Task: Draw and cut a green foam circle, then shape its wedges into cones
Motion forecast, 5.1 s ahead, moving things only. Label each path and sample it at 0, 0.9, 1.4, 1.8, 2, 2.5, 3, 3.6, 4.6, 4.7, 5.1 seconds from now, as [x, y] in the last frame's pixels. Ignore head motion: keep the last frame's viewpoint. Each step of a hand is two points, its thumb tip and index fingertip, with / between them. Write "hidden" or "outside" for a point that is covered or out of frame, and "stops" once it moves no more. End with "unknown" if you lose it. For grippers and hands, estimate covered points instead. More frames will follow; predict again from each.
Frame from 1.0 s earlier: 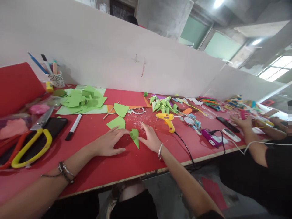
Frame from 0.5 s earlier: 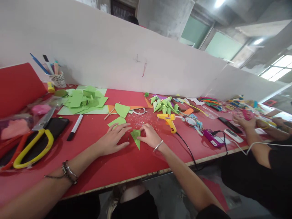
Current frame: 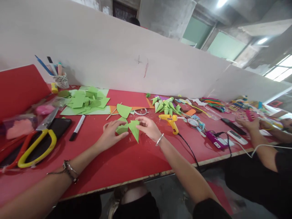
green foam wedge: [135, 130] [125, 128] [125, 131] [126, 131] [125, 132] [126, 135] [126, 132] [129, 127] [127, 129] stops
left hand: [127, 132]/[126, 125] [125, 132]/[124, 132] [126, 133]/[125, 132] [127, 130]/[125, 135] [126, 129]/[125, 136] [127, 131]/[116, 136] [128, 133]/[123, 140] [128, 133]/[124, 141] [124, 128]/[123, 130] [127, 131]/[123, 136] [128, 133]/[120, 138]
right hand: [136, 128]/[136, 122] [132, 121]/[132, 124] [128, 130]/[127, 130] [134, 123]/[129, 119] [132, 122]/[128, 124] [129, 126]/[134, 131] [129, 126]/[130, 130] [133, 121]/[136, 126] [130, 125]/[130, 124] [127, 128]/[128, 127] [128, 126]/[129, 130]

